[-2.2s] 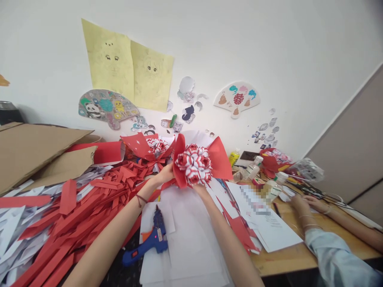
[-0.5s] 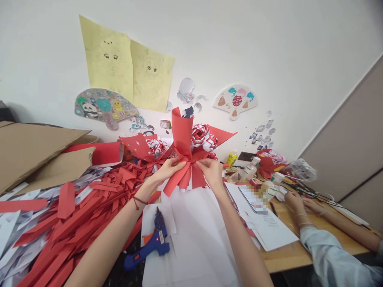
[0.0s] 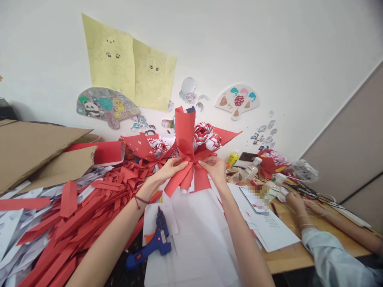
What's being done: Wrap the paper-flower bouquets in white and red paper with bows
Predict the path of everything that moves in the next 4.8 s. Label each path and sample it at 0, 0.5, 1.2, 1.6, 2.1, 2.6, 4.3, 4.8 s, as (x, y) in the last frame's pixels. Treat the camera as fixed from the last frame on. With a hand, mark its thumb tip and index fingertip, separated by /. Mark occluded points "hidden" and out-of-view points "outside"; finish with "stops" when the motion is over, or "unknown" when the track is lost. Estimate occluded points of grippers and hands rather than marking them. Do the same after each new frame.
red-wrapped paper-flower bouquet: (193, 150) (193, 150) (192, 149) (192, 147) (190, 141) (189, 141) hidden hidden
left hand: (190, 163)/(190, 165) (189, 163)/(190, 165) (186, 160)/(187, 164) (186, 160)/(187, 164) (183, 155)/(183, 161) (182, 151)/(179, 163) (147, 241)/(150, 236) (137, 243)/(141, 238)
right hand: (198, 161)/(204, 162) (199, 161)/(204, 158) (203, 158)/(204, 158) (199, 158)/(206, 152) (195, 152)/(198, 140) (191, 152)/(191, 147) unknown

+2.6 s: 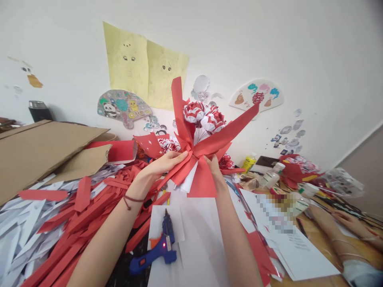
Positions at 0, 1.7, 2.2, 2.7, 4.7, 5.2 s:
red-wrapped paper-flower bouquet: (199, 142) hidden hidden (244, 127) (257, 141) (256, 129)
left hand: (191, 153)/(188, 165) (150, 246)/(154, 240) (141, 248)/(145, 241) (128, 241)/(131, 235) (137, 241)/(147, 238) (164, 194)/(159, 191)

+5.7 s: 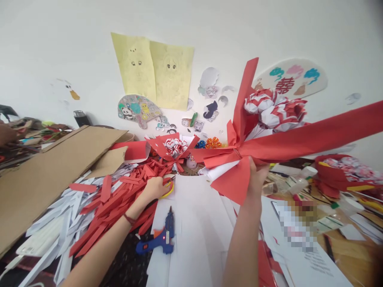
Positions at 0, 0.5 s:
red-wrapped paper-flower bouquet: (250, 139) (242, 139)
scissors with orange and yellow handles: (169, 186) (172, 172)
left hand: (173, 184)/(166, 189) (179, 177)/(176, 177)

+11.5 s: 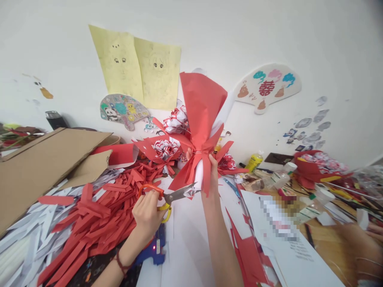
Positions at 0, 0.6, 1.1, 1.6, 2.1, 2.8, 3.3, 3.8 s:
red-wrapped paper-flower bouquet: (199, 136) (205, 139) (210, 143) (205, 144) (205, 145) (204, 145) (205, 146) (207, 146)
scissors with orange and yellow handles: (168, 199) (166, 198) (166, 190) (168, 186) (166, 184) (170, 184) (169, 181) (173, 179)
left hand: (162, 198)/(161, 201) (163, 196)/(159, 195) (169, 191)/(158, 185) (166, 187)/(159, 189) (164, 186)/(157, 190) (166, 184)/(160, 189) (172, 184)/(159, 178) (172, 182)/(165, 179)

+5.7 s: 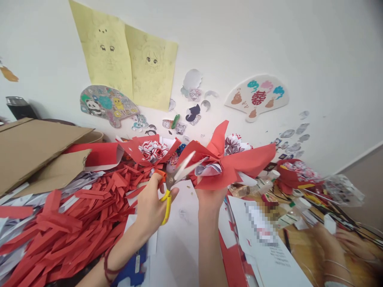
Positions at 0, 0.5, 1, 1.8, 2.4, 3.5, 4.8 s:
scissors with orange and yellow handles: (170, 182) (167, 174) (163, 171) (166, 189) (168, 193) stops
left hand: (174, 185)/(165, 184) (181, 173)/(167, 172) (179, 173)/(164, 171) (173, 195)/(161, 183) (172, 199)/(161, 195) stops
right hand: (224, 165)/(221, 158) (219, 164)/(214, 158) (218, 164)/(213, 156) (223, 167)/(223, 163) (218, 168)/(213, 160) (220, 164)/(208, 158) unknown

